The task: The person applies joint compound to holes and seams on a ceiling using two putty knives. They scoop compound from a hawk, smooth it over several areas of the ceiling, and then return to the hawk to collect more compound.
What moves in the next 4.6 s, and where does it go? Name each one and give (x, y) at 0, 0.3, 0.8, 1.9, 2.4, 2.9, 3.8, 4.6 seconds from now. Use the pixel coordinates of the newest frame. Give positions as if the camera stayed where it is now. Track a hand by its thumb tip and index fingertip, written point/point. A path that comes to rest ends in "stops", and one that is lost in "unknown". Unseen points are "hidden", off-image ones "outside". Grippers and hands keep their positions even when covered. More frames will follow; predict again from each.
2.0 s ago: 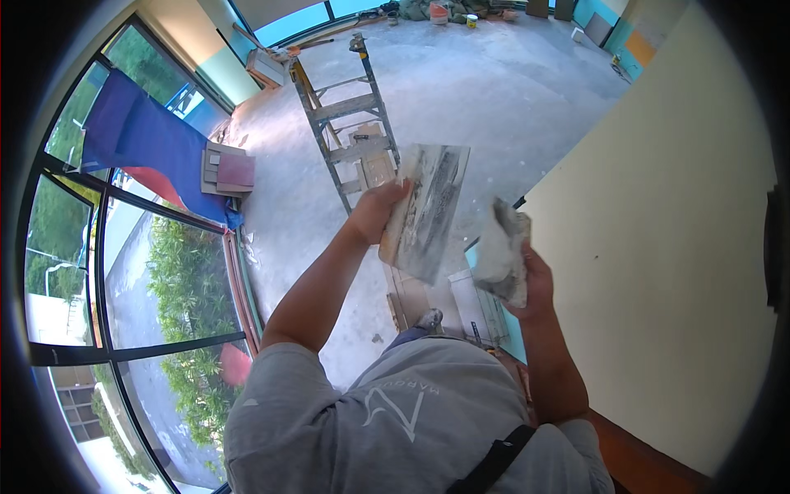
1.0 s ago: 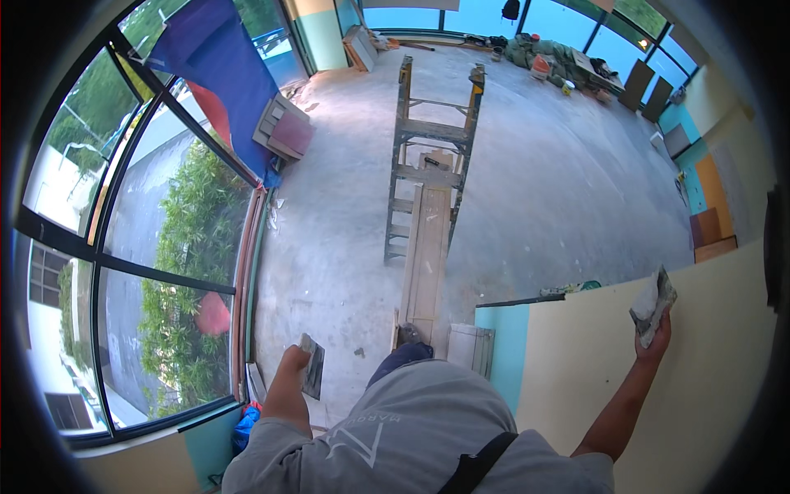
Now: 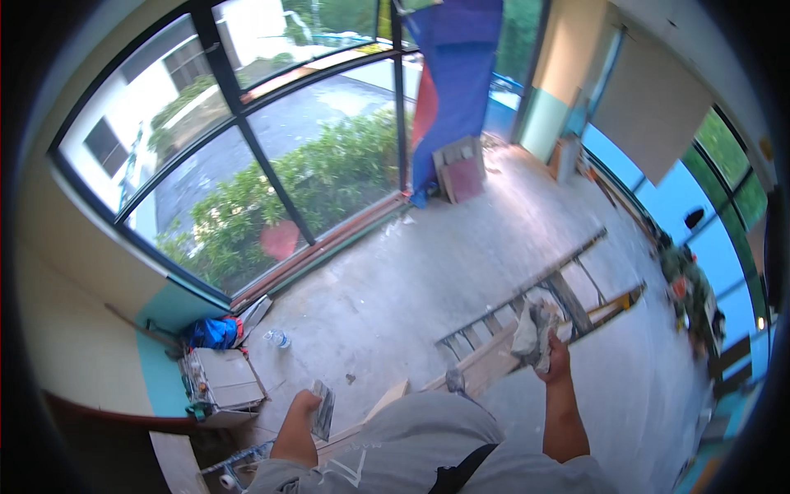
wide putty knife with orange-tan grip: (322, 410) (349, 422) (367, 427) hidden (404, 466) (405, 428) hidden hidden
dark steel putty knife caked with compound: (538, 333) (500, 301) (485, 276) (364, 332) (355, 348) (407, 371) (406, 356) (398, 342)
left hand: (322, 399)/(311, 400) (345, 409)/(335, 414) (362, 415)/(350, 420) (421, 464)/(423, 469) (406, 461)/(410, 458) (409, 455)/(390, 437) unknown
right hand: (553, 330)/(538, 319) (515, 286)/(494, 289) (497, 262)/(479, 270) (400, 335)/(378, 323) (367, 328)/(358, 337) (415, 383)/(398, 391) (418, 338)/(407, 352) (414, 326)/(404, 332)

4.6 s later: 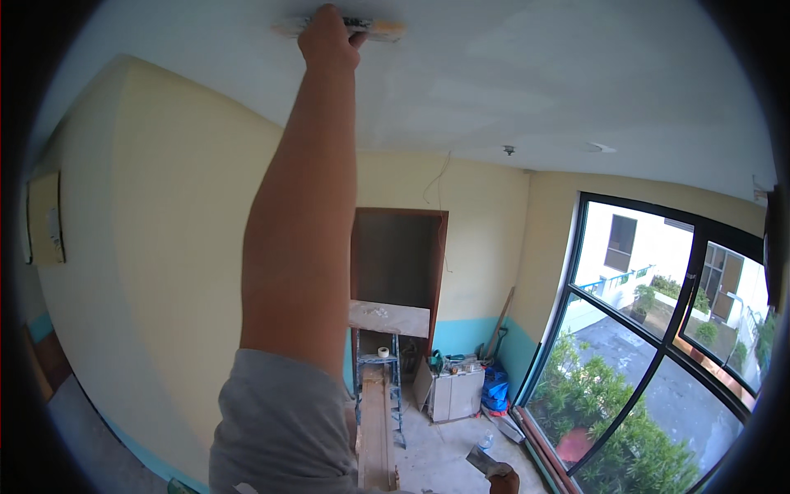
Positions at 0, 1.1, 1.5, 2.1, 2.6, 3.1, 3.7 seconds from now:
wide putty knife with orange-tan grip: (339, 28) (348, 44) outside (318, 95) (301, 25) (229, 11) (354, 78)
left hand: (342, 11)/(342, 12) (345, 27)/(348, 31) outside (313, 77)/(316, 81) (293, 9)/(295, 13) outside (350, 68)/(349, 71)
right hand: (495, 477)/(493, 470) (497, 481)/(497, 474) (491, 480)/(490, 471) (486, 484)/(488, 476) (480, 483)/(481, 478) (490, 468)/(484, 468) (504, 487)/(500, 488)

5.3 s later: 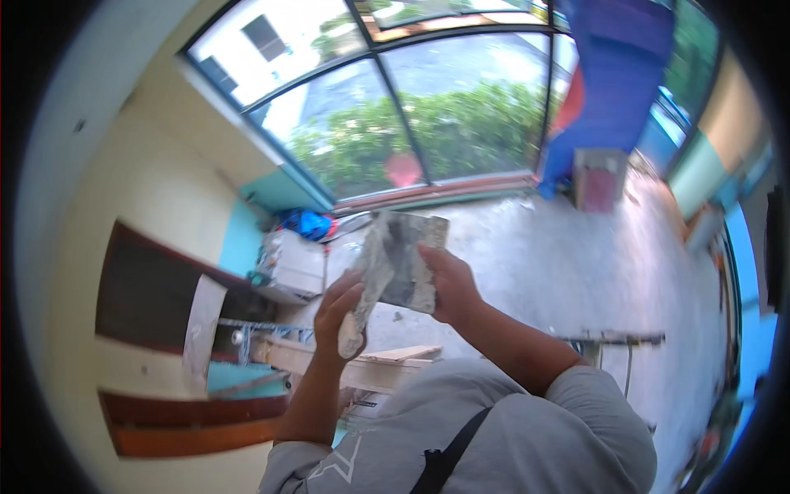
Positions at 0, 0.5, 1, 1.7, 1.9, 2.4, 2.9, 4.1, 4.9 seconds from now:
wide putty knife with orange-tan grip: (365, 287) (431, 281) (411, 256) (341, 256) (357, 281) (373, 308) (301, 348) hidden hidden
dark steel putty knife caked with compound: (410, 261) (524, 266) (492, 273) (448, 235) (418, 284) (409, 202) (338, 316) (378, 350) (381, 335)
left hand: (366, 304)/(363, 287) (419, 286)/(431, 273) (414, 279)/(406, 265) (318, 255)/(315, 243) (326, 255)/(352, 248) (338, 318)/(354, 304) (272, 367)/(282, 346) unknown
right hand: (423, 245)/(407, 242) (552, 268)/(536, 262) (517, 274)/(500, 261) (470, 223)/(451, 220) (436, 260)/(421, 264) (424, 230)/(420, 207) (372, 331)/(353, 319) (403, 352)/(382, 341) (402, 340)/(393, 326)

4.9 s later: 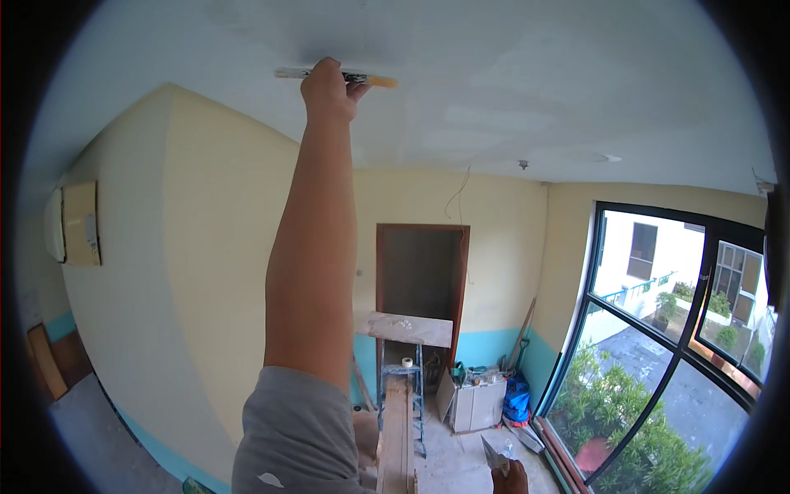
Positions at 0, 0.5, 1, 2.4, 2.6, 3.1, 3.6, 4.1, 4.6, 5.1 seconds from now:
wide putty knife with orange-tan grip: (337, 78) outside outside (369, 372) (378, 361) (411, 412) (397, 407) (335, 285) (294, 78) hidden
dark steel putty knife caked with compound: (495, 457) (496, 460) (491, 460) (459, 354) (446, 393) (448, 403) (462, 378) (429, 402) (471, 441) (487, 459)
left hand: (335, 60)/(341, 61) outside unknown
right hand: (495, 470)/(501, 463) (498, 474)/(502, 465) (492, 470)/(498, 458) (474, 358)/(487, 336) (471, 389)/(460, 385) (465, 394)/(450, 389) (482, 381)/(480, 375) (438, 415)/(441, 402) (475, 450)/(481, 439) (488, 470)/(494, 460)

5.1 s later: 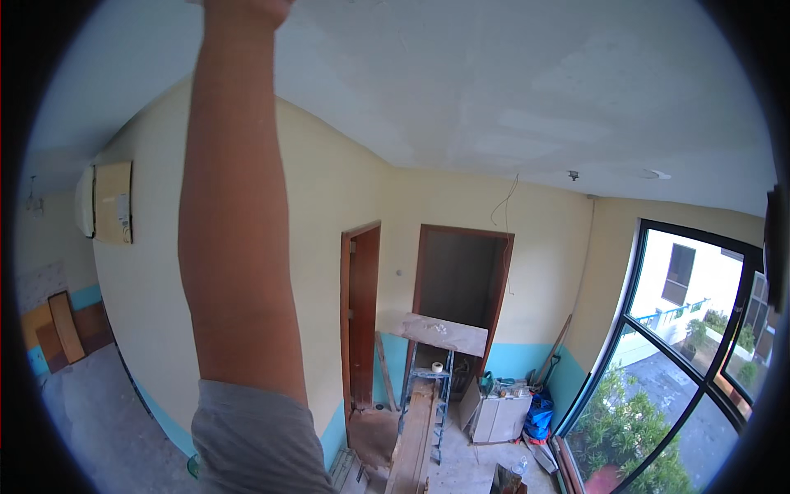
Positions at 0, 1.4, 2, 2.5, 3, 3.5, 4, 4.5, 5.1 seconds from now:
wide putty knife with orange-tan grip: hidden outside (410, 79) outside (371, 365) (375, 440) (367, 458) (360, 473) (363, 484)
dark steel putty knife caked with compound: (506, 480) (510, 493) outside outside outside hidden hidden hidden hidden
left hand: outside outside (407, 65)/(408, 64) outside unknown
right hand: (505, 492)/(513, 482) outside outside outside outside outside outside outside outside

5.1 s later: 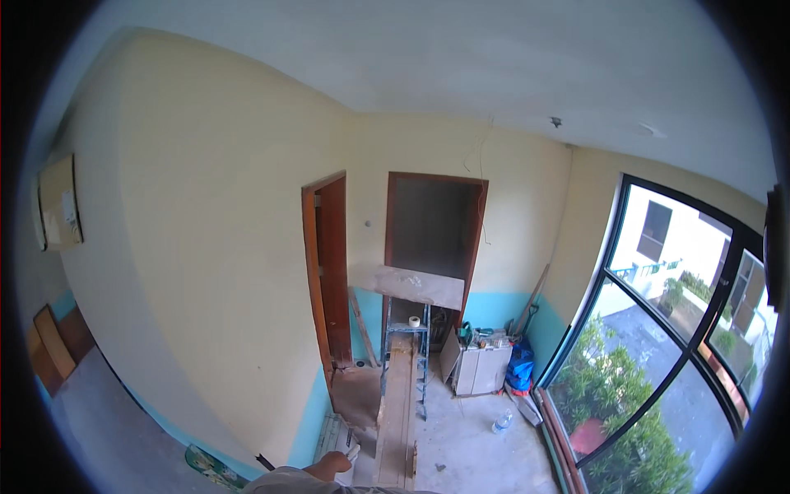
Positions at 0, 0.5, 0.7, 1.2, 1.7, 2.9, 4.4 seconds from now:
wide putty knife with orange-tan grip: (351, 461) (351, 459) (347, 459) (367, 456) (472, 423) (452, 432) hidden
dark steel putty knife caked with compound: hidden hidden hidden hidden (506, 442) (514, 439) (489, 413)
left hand: (347, 464)/(343, 463) (348, 467)/(344, 464) (346, 466)/(341, 463) (363, 459)/(358, 455) (471, 435)/(469, 423) (452, 429)/(450, 418) (464, 419)/(467, 422)
right hand: (510, 489)/(519, 485) (505, 484)/(517, 476) (502, 482)/(516, 474) (499, 484)/(515, 474) (522, 449)/(516, 440) (497, 457)/(504, 455) (665, 393)/(559, 275)

